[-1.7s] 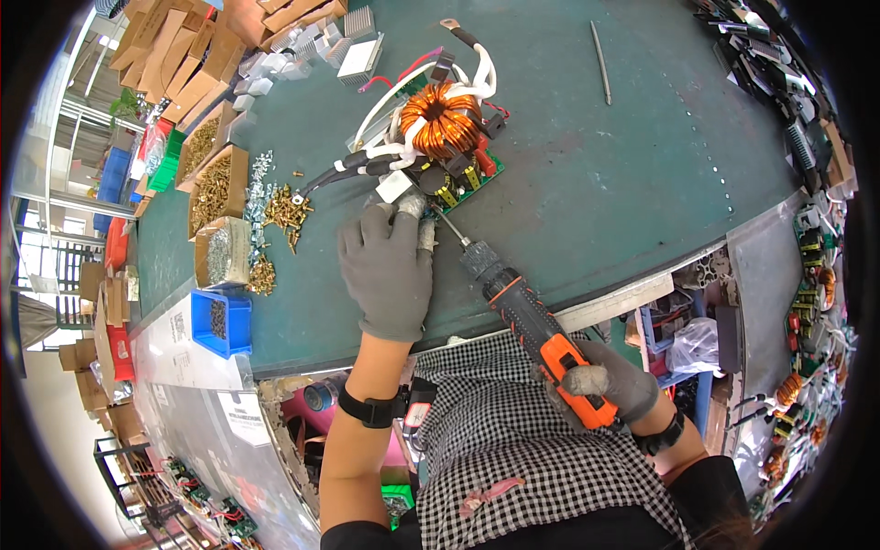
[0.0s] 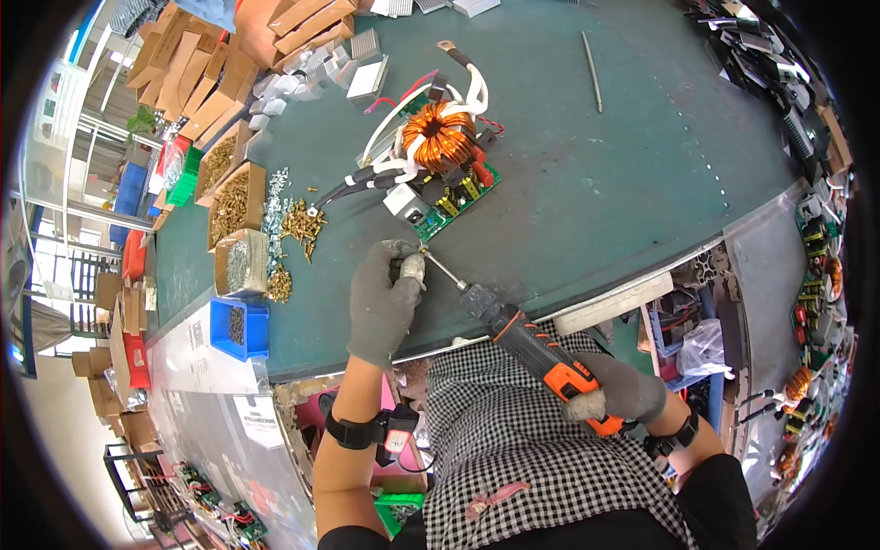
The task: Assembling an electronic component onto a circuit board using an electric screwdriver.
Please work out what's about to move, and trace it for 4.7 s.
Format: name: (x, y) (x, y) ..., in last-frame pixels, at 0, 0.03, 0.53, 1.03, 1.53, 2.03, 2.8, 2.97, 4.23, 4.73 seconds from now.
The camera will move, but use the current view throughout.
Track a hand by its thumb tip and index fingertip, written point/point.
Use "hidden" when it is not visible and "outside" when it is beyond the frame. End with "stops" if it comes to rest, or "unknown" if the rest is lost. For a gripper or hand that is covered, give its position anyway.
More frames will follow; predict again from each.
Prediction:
orange and black electric screwdriver: (536, 352) (536, 352) (530, 337) (524, 333) (520, 330) (520, 328) (525, 325) (524, 327) (522, 330) (516, 334)
small brass screw: (422, 247) (422, 248) (426, 226) hidden hidden hidden hidden hidden hidden hidden
left hand: (412, 269)/(409, 252) (414, 267)/(410, 252) (419, 239)/(408, 228) (415, 229)/(408, 218) (413, 228)/(405, 215) (415, 229)/(407, 214) (420, 223)/(391, 192) stops
right hand: (560, 415)/(563, 393) (560, 415)/(563, 393) (550, 404)/(554, 384) (540, 396)/(545, 379) (534, 394)/(539, 377) (537, 389)/(538, 379) (551, 382)/(542, 375) (549, 379)/(539, 374) (556, 376)/(532, 372) (541, 385)/(522, 356)

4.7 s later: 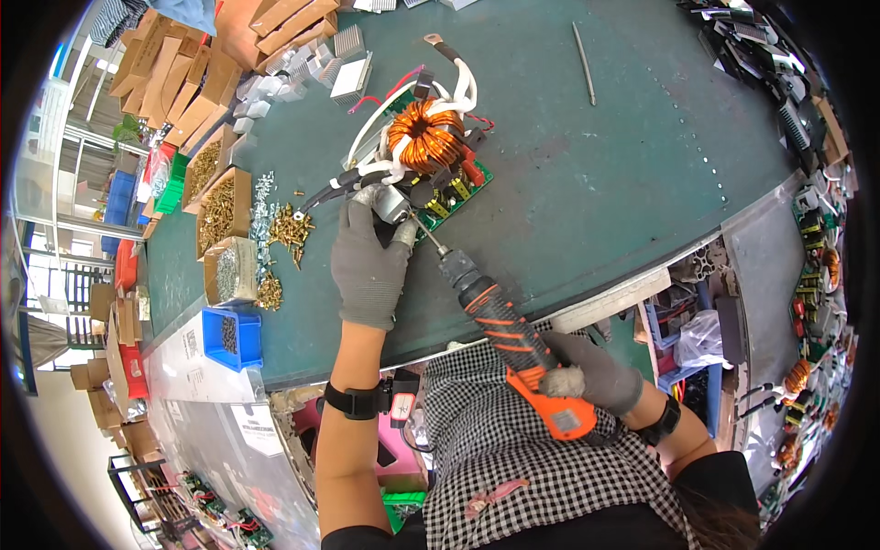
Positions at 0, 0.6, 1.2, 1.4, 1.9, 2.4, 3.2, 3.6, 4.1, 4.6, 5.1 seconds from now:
orange and black electric screwdriver: (513, 337) (519, 328) (519, 332) (517, 329) (635, 302) (639, 300) (605, 321) (598, 309) (595, 302) (597, 308) (545, 335)
green circuit board with copper coil and wires: (425, 161) (429, 163) (433, 166) (430, 165) (434, 196) (454, 171) (460, 144) (461, 142) (456, 132) (433, 120) (443, 127)
left hand: (406, 224)/(377, 192) (411, 227)/(379, 193) (413, 229)/(384, 198) (412, 226)/(383, 196) (522, 344)/(508, 274) (502, 189)/(489, 122) (467, 236)/(459, 199) (475, 183)/(474, 137) (475, 166)/(459, 135) (458, 153)/(445, 126) (293, 283)/(284, 283)
right hand: (539, 390)/(519, 358) (541, 369)/(538, 350) (527, 407)/(534, 371) (525, 403)/(532, 370) (632, 367)/(621, 341) (643, 341)/(628, 324) (612, 366)/(603, 349) (608, 353)/(597, 343) (608, 342)/(596, 336) (618, 348)/(603, 338) (567, 387)/(562, 353)

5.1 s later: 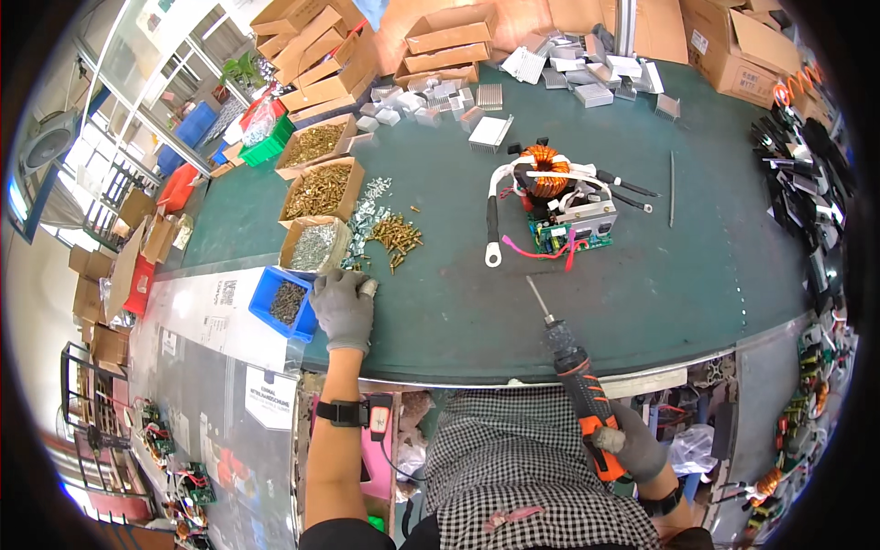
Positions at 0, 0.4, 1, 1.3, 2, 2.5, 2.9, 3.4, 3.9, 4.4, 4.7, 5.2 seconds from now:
orange and black electric screwdriver: (583, 393) (571, 416) (562, 427) (566, 426) (600, 417) (603, 422) (613, 405) (617, 376) (606, 393) (607, 389) (606, 386) (612, 382)
green circuit board with copper coil and wires: (562, 203) (562, 203) (562, 203) (562, 203) (562, 203) (562, 203) (562, 203) (558, 204) (555, 225) stops
small brass screw: hidden hidden (481, 320) (484, 329) (553, 287) (555, 287) (567, 263) (591, 245) (576, 270) hidden hidden hidden
left hand: (372, 283)/(363, 279) (441, 293)/(442, 277) (479, 311)/(480, 319) (490, 317)/(478, 322) (558, 258)/(555, 280) (563, 264)/(552, 284) (588, 248)/(575, 240) (561, 237)/(569, 195) (560, 260)/(561, 225) stops
right hand: (592, 436)/(589, 414) (581, 466)/(580, 439) (574, 481)/(576, 449) (576, 484)/(583, 443) (599, 480)/(608, 437) (614, 478)/(607, 442) (611, 461)/(608, 429) (619, 412)/(608, 395) (601, 443)/(599, 421) (614, 433)/(597, 422) (621, 431)/(589, 422) (628, 428)/(595, 420)

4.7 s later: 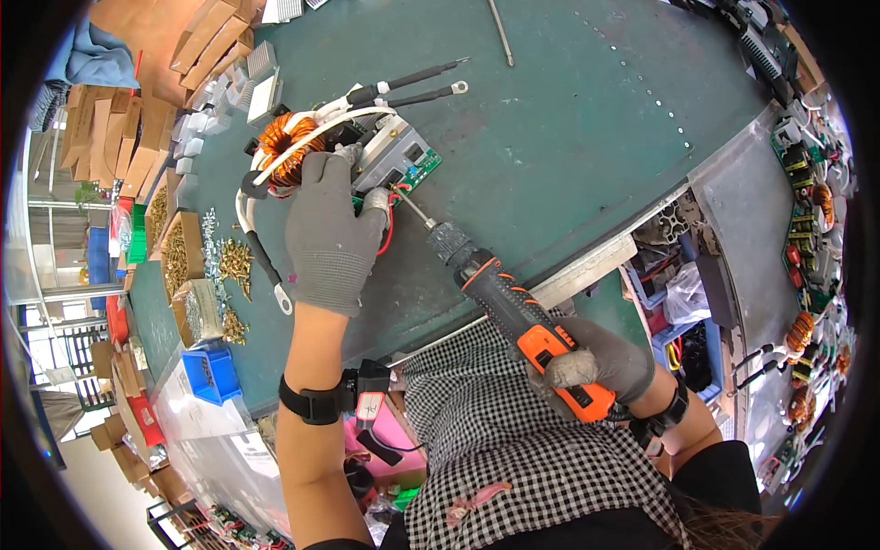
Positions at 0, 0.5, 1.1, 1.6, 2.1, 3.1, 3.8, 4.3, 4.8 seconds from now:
orange and black electric screwdriver: (516, 313) (516, 310) (515, 312) (521, 306) (531, 307) (440, 362) (477, 335) (509, 316) (514, 311)
left hand: (374, 192)/(353, 152) (374, 191)/(354, 152) (377, 194)/(354, 154) (400, 214)/(370, 147) (405, 259)/(392, 238) (432, 406)/(434, 317) (460, 348)/(454, 292) (382, 205)/(346, 153) (384, 194)/(356, 149)
right hand: (549, 376)/(523, 356) (555, 374)/(522, 358) (520, 400)/(532, 330) (556, 340)/(532, 338) (565, 367)/(545, 342) (520, 457)/(487, 357) (537, 427)/(529, 370) (557, 377)/(528, 367) (564, 368)/(533, 365)

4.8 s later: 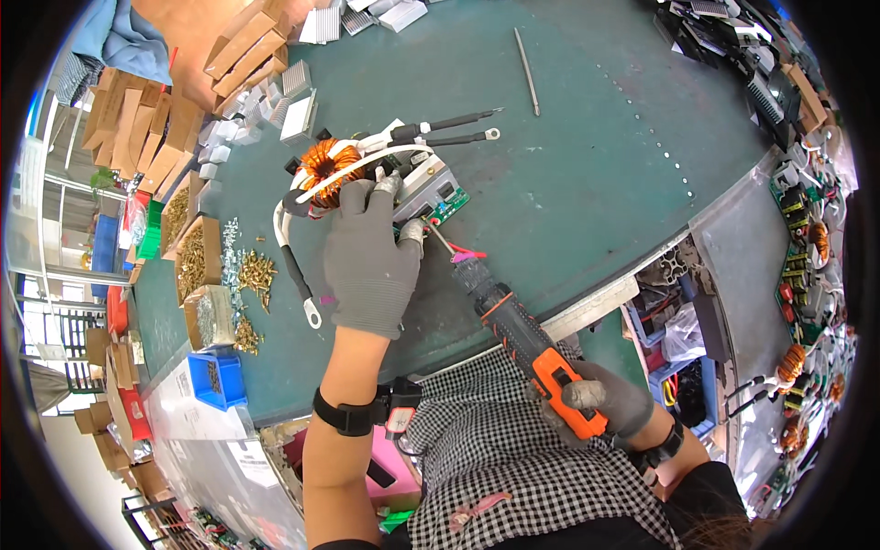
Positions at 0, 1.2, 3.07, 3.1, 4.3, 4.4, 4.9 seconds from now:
right hand: (569, 394)/(539, 393) (585, 405)/(557, 414) (565, 404)/(536, 402) (565, 405)/(538, 403) (526, 411)/(539, 362) (536, 398)/(533, 375) (562, 454)/(543, 383)

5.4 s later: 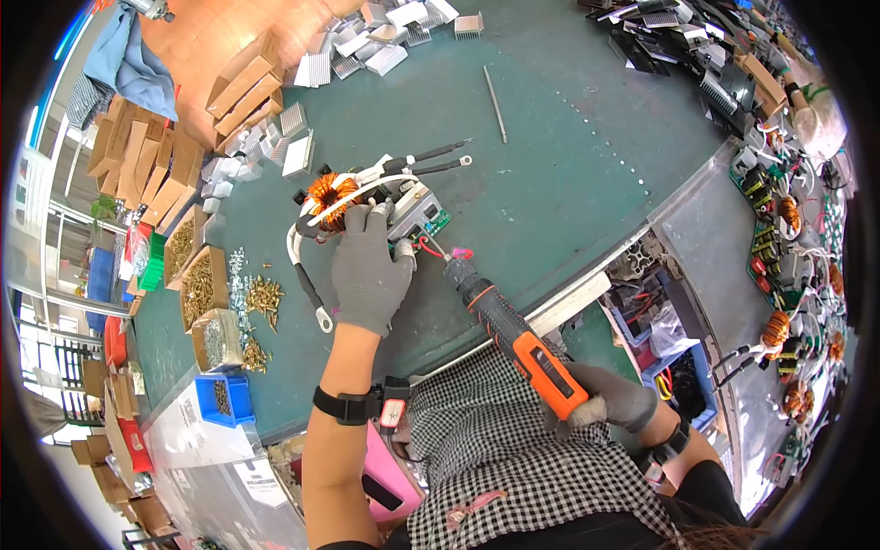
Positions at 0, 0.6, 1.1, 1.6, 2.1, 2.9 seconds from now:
orange and black electric screwdriver: (512, 333) (514, 336) (514, 343) (513, 345) (528, 339) (548, 335)
left hand: (399, 245)/(385, 209) (403, 246)/(387, 209) (402, 248)/(388, 209) (405, 248)/(398, 205) (416, 233)/(417, 223) (428, 230)/(444, 208)
right hand: (568, 415)/(548, 396) (561, 354)/(530, 376) (561, 345)/(527, 387) (560, 352)/(533, 390) (575, 350)/(550, 384) (594, 351)/(566, 369)

